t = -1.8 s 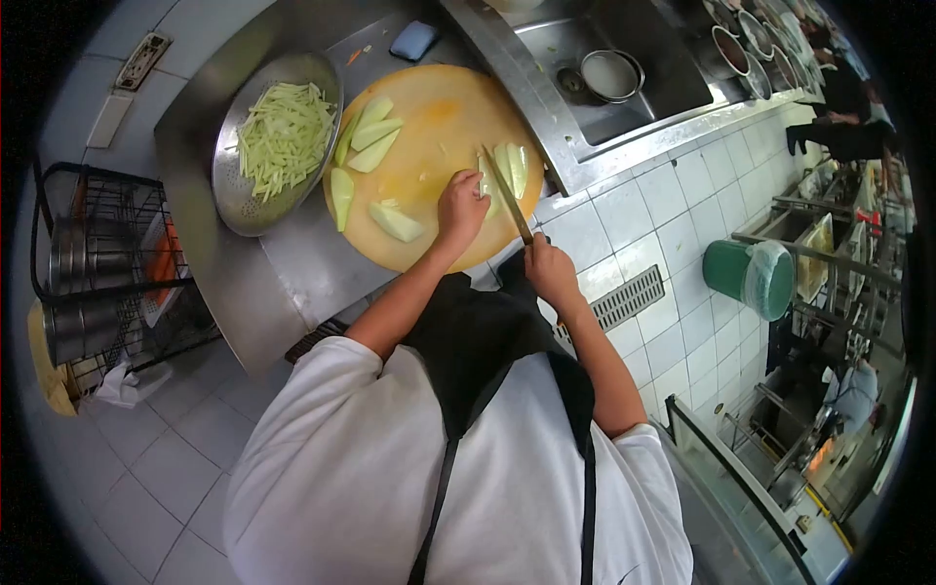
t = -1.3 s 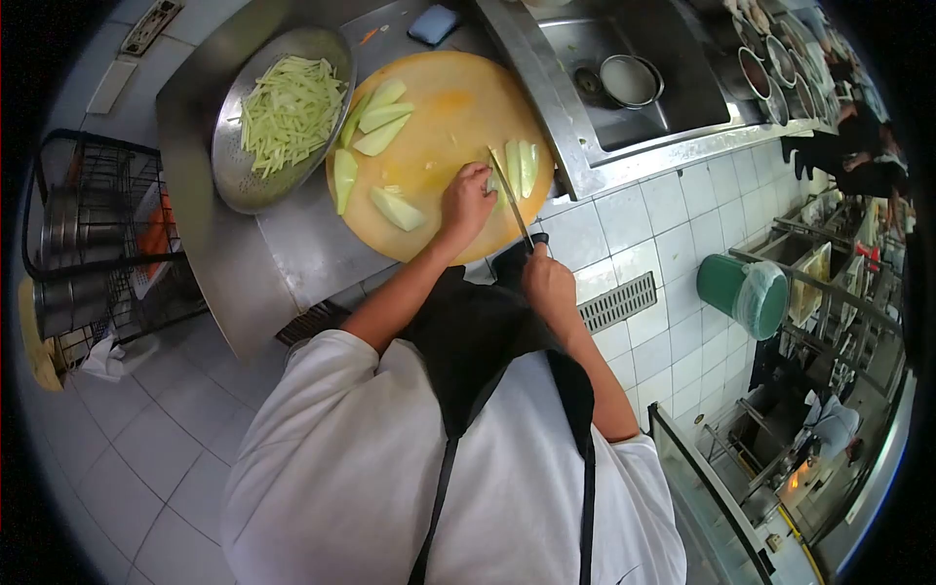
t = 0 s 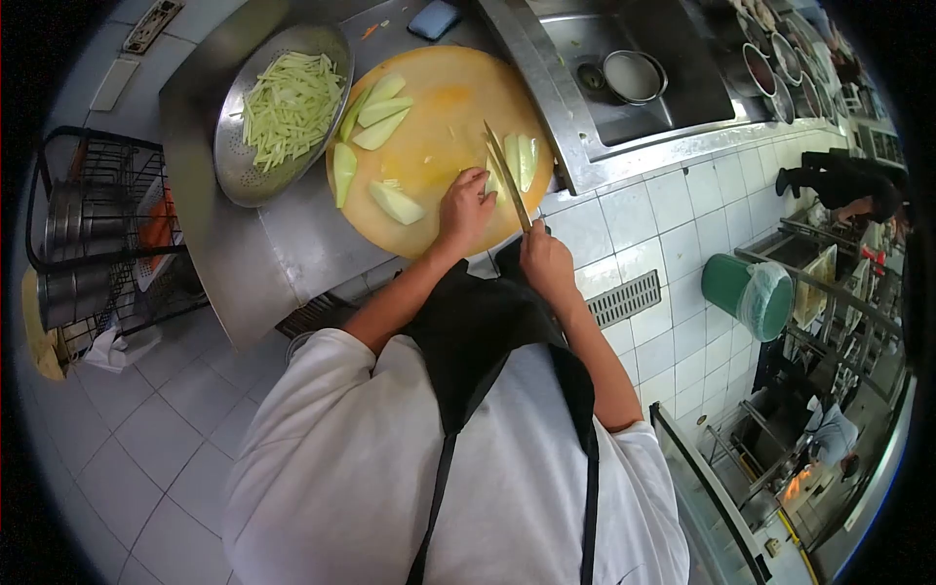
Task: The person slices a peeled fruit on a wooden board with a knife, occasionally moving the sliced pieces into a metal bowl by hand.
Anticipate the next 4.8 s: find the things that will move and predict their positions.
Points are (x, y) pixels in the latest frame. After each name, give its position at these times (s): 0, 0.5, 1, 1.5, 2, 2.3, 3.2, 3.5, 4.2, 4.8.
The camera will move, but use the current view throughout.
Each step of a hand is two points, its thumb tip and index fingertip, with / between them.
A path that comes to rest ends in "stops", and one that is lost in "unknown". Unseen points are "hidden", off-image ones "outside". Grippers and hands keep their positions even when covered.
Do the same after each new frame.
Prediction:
kitchen knife: (512, 187) (499, 182) (504, 201) (504, 179) (500, 201) (492, 186) (488, 177) (501, 160) (552, 193) (492, 225)
peeled pale green fruit chunk: (522, 159) (522, 159) (522, 159) (522, 159) (522, 159) (522, 159) (522, 159) (522, 159) (535, 140) (418, 183)
left hand: (489, 194)/(486, 176) (490, 195)/(487, 179) (489, 200)/(486, 184) (486, 202)/(484, 190) (486, 201)/(486, 189) (485, 200)/(485, 188) (486, 206)/(486, 194) (489, 164)/(484, 146) (541, 145)/(529, 130) (426, 165)/(429, 166)
right hand: (528, 238)/(534, 240) (518, 232)/(524, 231) (521, 254)/(528, 255) (512, 229)/(519, 229) (515, 254)/(523, 256) (508, 237)/(516, 236) (500, 226)/(508, 226) (506, 211)/(516, 213) (534, 240)/(543, 241) (516, 268)/(525, 266)

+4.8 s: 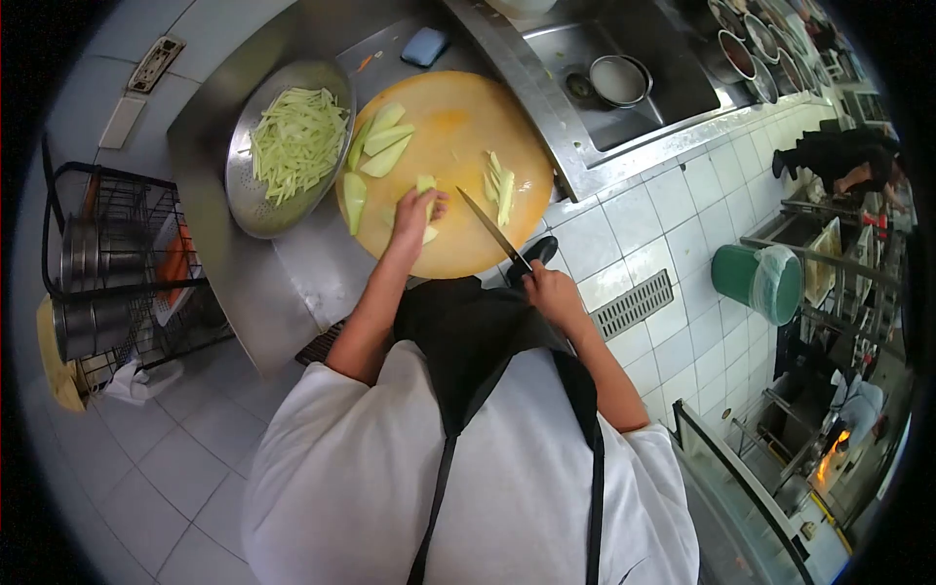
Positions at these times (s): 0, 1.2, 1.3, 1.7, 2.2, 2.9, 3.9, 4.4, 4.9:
kitchen knife: (500, 238) (492, 237) (491, 237) (488, 232) (493, 218) (514, 215) (502, 240) (496, 248) (493, 243)
peeled pale green fruit chunk: (427, 205) (476, 219) (475, 219) (476, 218) (468, 215) (483, 209) (468, 224) stops
left hand: (432, 187)/(436, 188) (478, 213)/(474, 207) (478, 213)/(475, 210) (476, 212)/(476, 216) (466, 214)/(462, 213) (484, 218)/(471, 206) (470, 219)/(461, 197) (467, 226)/(462, 209) (470, 227)/(464, 211)
right hand: (528, 278)/(536, 275) (508, 292)/(516, 289) (506, 292)/(514, 290) (501, 285)/(509, 282) (504, 265)/(513, 266) (523, 264)/(532, 267) (518, 292)/(527, 292) stops

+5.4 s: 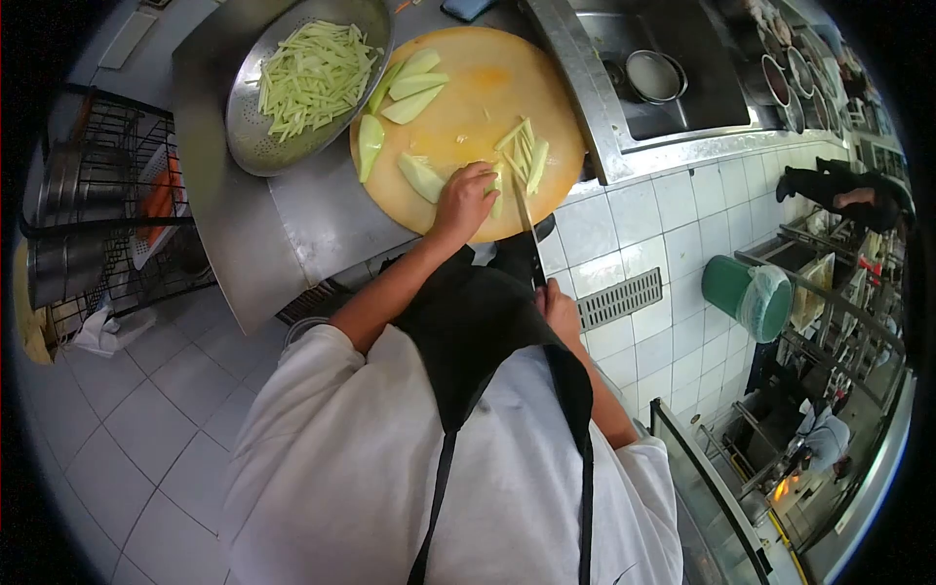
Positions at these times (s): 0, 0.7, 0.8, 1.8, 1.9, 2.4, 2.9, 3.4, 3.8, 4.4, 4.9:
kitchen knife: (526, 227) (513, 213) (511, 200) (510, 204) (511, 205) (513, 195) (510, 205) stops
left hand: (495, 194)/(494, 176) (494, 196)/(495, 180) (495, 197)/(496, 181) (493, 197)/(492, 185) (494, 198)/(493, 186) (491, 197)/(490, 185) (491, 198)/(490, 186) (491, 198)/(490, 188) stops
right hand: (538, 291)/(547, 291) (526, 271)/(534, 270) (524, 258)/(532, 257) (528, 260)/(537, 261) (528, 261)/(537, 263) (529, 247)/(536, 247) (528, 259)/(539, 260) stops

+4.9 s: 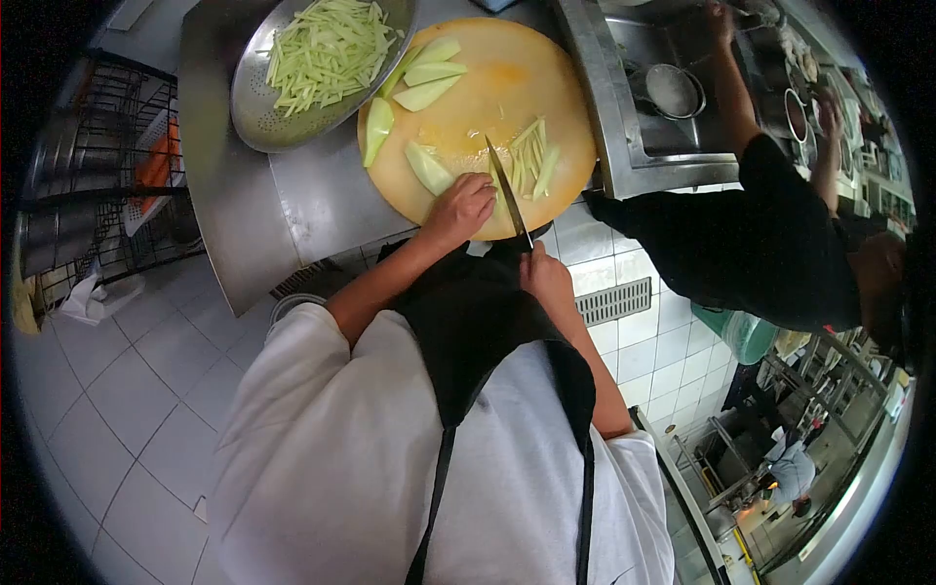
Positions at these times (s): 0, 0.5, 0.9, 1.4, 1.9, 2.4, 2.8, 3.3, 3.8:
kitchen knife: (512, 202) (503, 187) (502, 194) (503, 200) (505, 190) (496, 197) (531, 176) (507, 208) (542, 161)
bunch of pale green fruit strips: (528, 154) (528, 154) (528, 154) (528, 154) (528, 154) (528, 154) (528, 154) (528, 154) (550, 145)
pale green fruit slice: (547, 171) (547, 171) (547, 171) (547, 171) (547, 171) (547, 171) (547, 171) (544, 167) (507, 147)
left hand: (492, 203)/(493, 193) (493, 209)/(494, 196) (493, 215)/(494, 199) (492, 213)/(489, 204) (491, 217)/(491, 205) (492, 219)/(491, 206) (502, 165)/(499, 156) (545, 166)/(549, 162) (506, 155)/(492, 119)
right hand: (524, 257)/(535, 258) (519, 234)/(527, 235) (517, 249)/(525, 250) (519, 251)/(528, 253) (520, 243)/(527, 243) (519, 248)/(526, 250) (538, 230)/(546, 235) (528, 253)/(537, 251) (556, 203)/(565, 206)

